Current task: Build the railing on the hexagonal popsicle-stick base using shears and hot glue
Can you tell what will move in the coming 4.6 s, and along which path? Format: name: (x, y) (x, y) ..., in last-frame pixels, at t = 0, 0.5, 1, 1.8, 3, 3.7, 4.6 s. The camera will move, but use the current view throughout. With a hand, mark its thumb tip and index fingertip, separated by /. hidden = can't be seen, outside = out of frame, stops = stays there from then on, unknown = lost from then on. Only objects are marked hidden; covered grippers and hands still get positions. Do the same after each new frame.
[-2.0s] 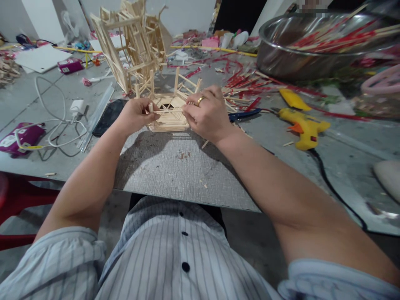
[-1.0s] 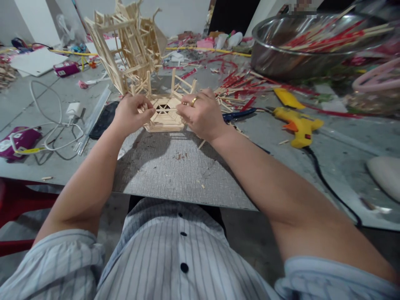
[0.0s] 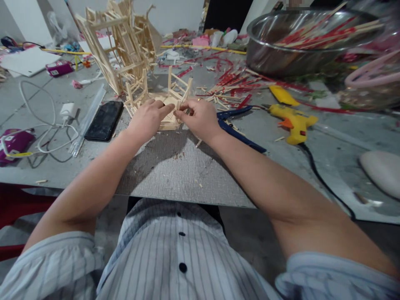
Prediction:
left hand: (163, 114)/(173, 110) (162, 112)/(173, 106) (160, 112)/(171, 107) (162, 111)/(166, 103) (148, 117)/(149, 114) (148, 112)/(147, 116) (148, 107)/(147, 102)
right hand: (172, 112)/(177, 114) (174, 113)/(175, 119) (171, 115)/(172, 118) (167, 109)/(168, 103) (171, 110)/(172, 112) (172, 111)/(172, 112) (172, 109)/(175, 108)

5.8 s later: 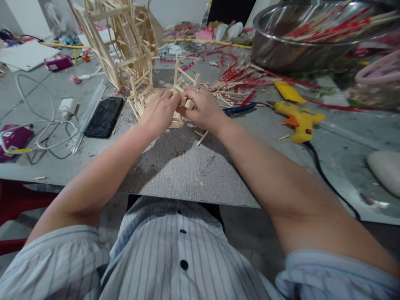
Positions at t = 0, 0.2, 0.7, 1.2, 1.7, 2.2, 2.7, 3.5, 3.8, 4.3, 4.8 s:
left hand: (172, 104)/(178, 109) (173, 107)/(179, 110) (175, 106)/(175, 111) (175, 107)/(175, 111) (176, 106)/(174, 112) (176, 105)/(173, 111) (177, 107)/(173, 113) (132, 104)/(137, 97) (143, 115)/(145, 115) (147, 113)/(144, 117) unknown
right hand: (173, 108)/(175, 107) (173, 111)/(175, 104) (174, 114)/(175, 104) (176, 114)/(175, 105) (176, 115)/(175, 103) (176, 115)/(174, 104) (175, 114)/(174, 103) (197, 85)/(199, 90) (182, 111)/(182, 99) (179, 111)/(179, 106) (175, 110)/(181, 110)

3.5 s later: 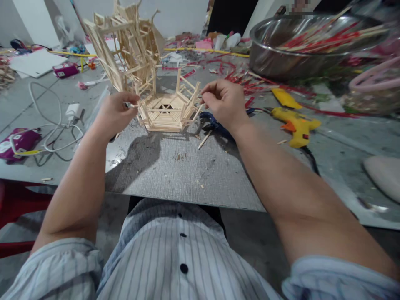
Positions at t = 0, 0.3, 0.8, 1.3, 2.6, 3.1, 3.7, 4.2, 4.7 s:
left hand: (136, 109)/(141, 102) (146, 119)/(148, 119) (150, 117)/(147, 122) unknown
right hand: (198, 92)/(200, 97) (184, 116)/(183, 105) (181, 116)/(180, 112) (177, 115)/(183, 116) stops

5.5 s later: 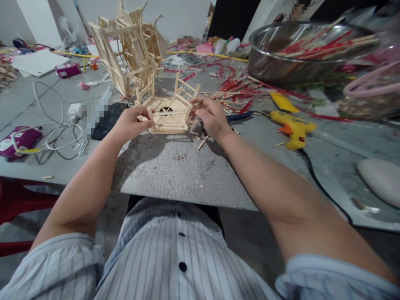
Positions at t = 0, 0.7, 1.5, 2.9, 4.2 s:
left hand: (152, 124)/(151, 122) (143, 108)/(147, 113) (137, 108)/(142, 112) (152, 120)/(151, 118) (151, 118)/(145, 123)
right hand: (190, 110)/(187, 105) (206, 93)/(203, 102) (207, 92)/(205, 107) (198, 102)/(195, 104) (194, 110)/(190, 108)

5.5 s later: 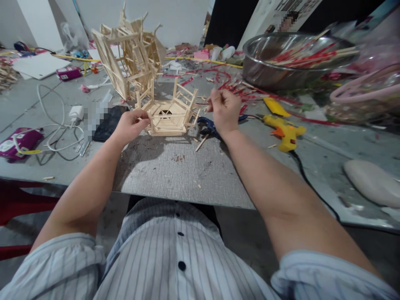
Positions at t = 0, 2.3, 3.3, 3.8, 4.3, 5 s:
yellow hot glue gun: (284, 132) (304, 88) (254, 112) (223, 127) stops
left hand: (147, 123)/(149, 125) (152, 120)/(148, 126) (155, 126)/(150, 132) (159, 128)/(152, 134) stops
right hand: (212, 88)/(206, 103) (292, 96)/(301, 92) unknown

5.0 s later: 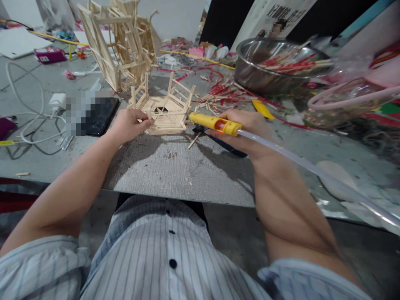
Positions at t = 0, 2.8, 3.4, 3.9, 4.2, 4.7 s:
yellow hot glue gun: (216, 124) (193, 75) (195, 74) stops
right hand: (204, 132)/(216, 128) (186, 102)/(209, 88) (190, 102)/(206, 91) unknown

